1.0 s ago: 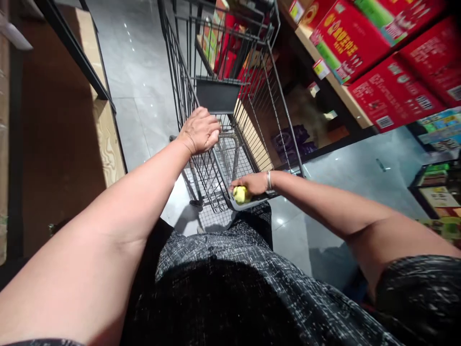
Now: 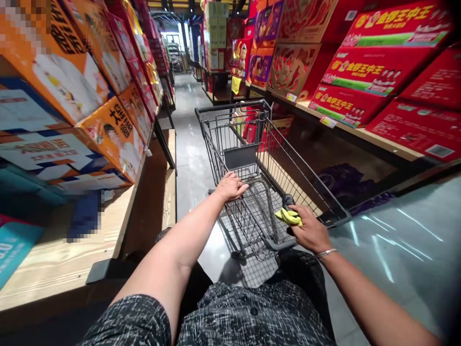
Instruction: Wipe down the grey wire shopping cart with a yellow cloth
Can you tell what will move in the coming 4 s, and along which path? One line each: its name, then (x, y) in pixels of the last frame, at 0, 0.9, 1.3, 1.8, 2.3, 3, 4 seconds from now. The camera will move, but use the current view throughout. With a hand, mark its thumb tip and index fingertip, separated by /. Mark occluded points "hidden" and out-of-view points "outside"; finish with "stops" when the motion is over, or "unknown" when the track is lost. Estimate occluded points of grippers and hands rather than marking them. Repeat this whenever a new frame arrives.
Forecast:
grey wire shopping cart: (256, 173) (242, 181) (233, 176) (209, 182) (214, 183) stops
yellow cloth: (290, 216) (257, 177) (249, 174) (212, 180) (197, 169) (202, 214) (202, 214)
smartphone: (85, 215) (85, 215) (85, 215) (85, 215) (85, 215) (80, 219) (91, 295)
left hand: (248, 186)/(242, 191) (198, 188)/(190, 175) (202, 208)/(193, 200) (192, 254)/(198, 245) (88, 231)/(44, 230) (95, 228)/(37, 228) (59, 343)/(54, 311)
right hand: (294, 223)/(287, 208) (261, 185)/(263, 168) (249, 173)/(248, 167) (210, 174)/(213, 173) (200, 173)/(193, 165) (145, 270)/(139, 262) (92, 288)/(104, 263)

